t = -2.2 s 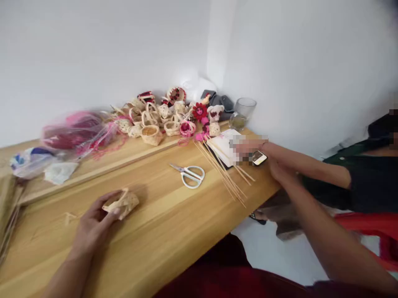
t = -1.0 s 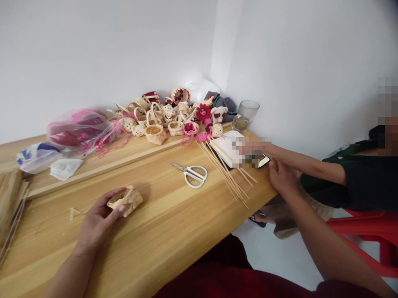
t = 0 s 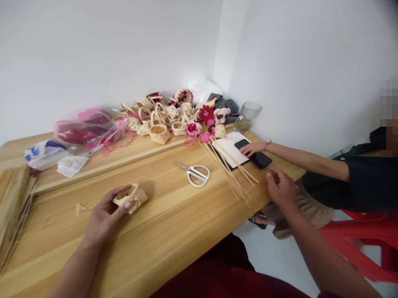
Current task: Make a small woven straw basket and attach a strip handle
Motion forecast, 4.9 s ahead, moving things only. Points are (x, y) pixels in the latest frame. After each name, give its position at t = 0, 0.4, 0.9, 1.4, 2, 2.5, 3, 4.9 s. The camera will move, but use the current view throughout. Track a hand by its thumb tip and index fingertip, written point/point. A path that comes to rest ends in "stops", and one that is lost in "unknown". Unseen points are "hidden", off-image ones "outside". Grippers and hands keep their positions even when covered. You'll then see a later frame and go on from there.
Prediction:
left hand: (133, 199)/(129, 187) (132, 200)/(130, 187) (132, 201)/(130, 187) (128, 200)/(130, 188) (124, 199)/(126, 187) stops
right hand: (269, 174)/(268, 169) (237, 179)/(233, 174) (199, 194)/(199, 200) (223, 167)/(229, 159) (229, 147)/(236, 145) (223, 159)/(227, 155) (231, 165)/(235, 162) (249, 163)/(258, 153)

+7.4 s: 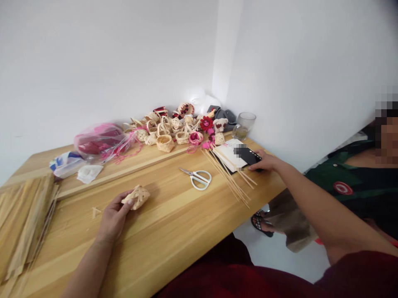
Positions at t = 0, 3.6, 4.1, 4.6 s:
black smartphone: (249, 156) (255, 161) stops
right hand: (250, 161)/(251, 157) (269, 158)/(273, 155) (263, 162)/(266, 160) (250, 168)/(257, 161)

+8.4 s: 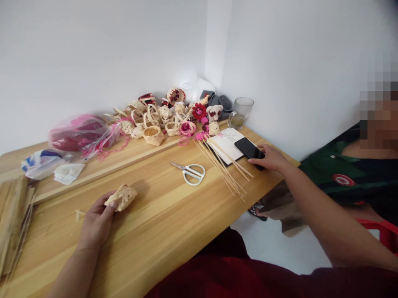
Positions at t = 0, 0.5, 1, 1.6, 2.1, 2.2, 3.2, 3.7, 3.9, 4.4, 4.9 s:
right hand: (248, 160)/(255, 148) (266, 154)/(266, 149) (268, 158)/(266, 151) (253, 138)/(253, 129) (262, 148)/(264, 141) (263, 149)/(264, 142) (277, 160)/(272, 156) (271, 162)/(267, 157) (277, 158)/(273, 153) stops

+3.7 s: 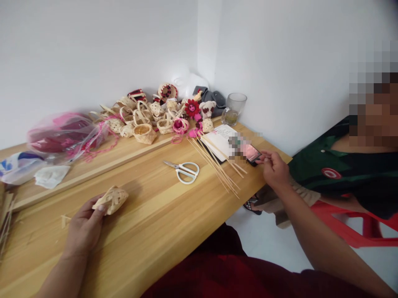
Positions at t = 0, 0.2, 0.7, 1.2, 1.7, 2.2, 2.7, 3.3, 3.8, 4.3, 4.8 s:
right hand: (264, 157)/(260, 152) (270, 154)/(266, 149) (267, 153)/(264, 149) (268, 154)/(264, 150) (266, 153)/(263, 147) (261, 148)/(257, 141) (258, 149)/(253, 144) (264, 150)/(259, 144) (263, 150)/(259, 144) (258, 155)/(253, 149) (255, 156)/(250, 150)

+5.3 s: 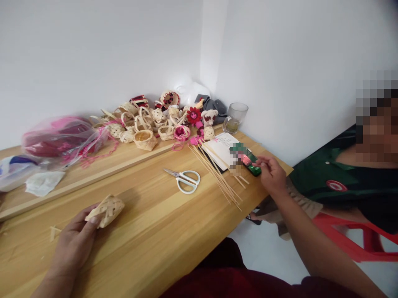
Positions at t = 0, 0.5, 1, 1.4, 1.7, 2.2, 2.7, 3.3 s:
right hand: (261, 162)/(257, 157) (255, 157)/(252, 152) (256, 147)/(254, 140) (246, 151)/(245, 145) (254, 147)/(253, 140) (253, 137)/(252, 131) (247, 164)/(255, 155) (238, 165)/(249, 155)

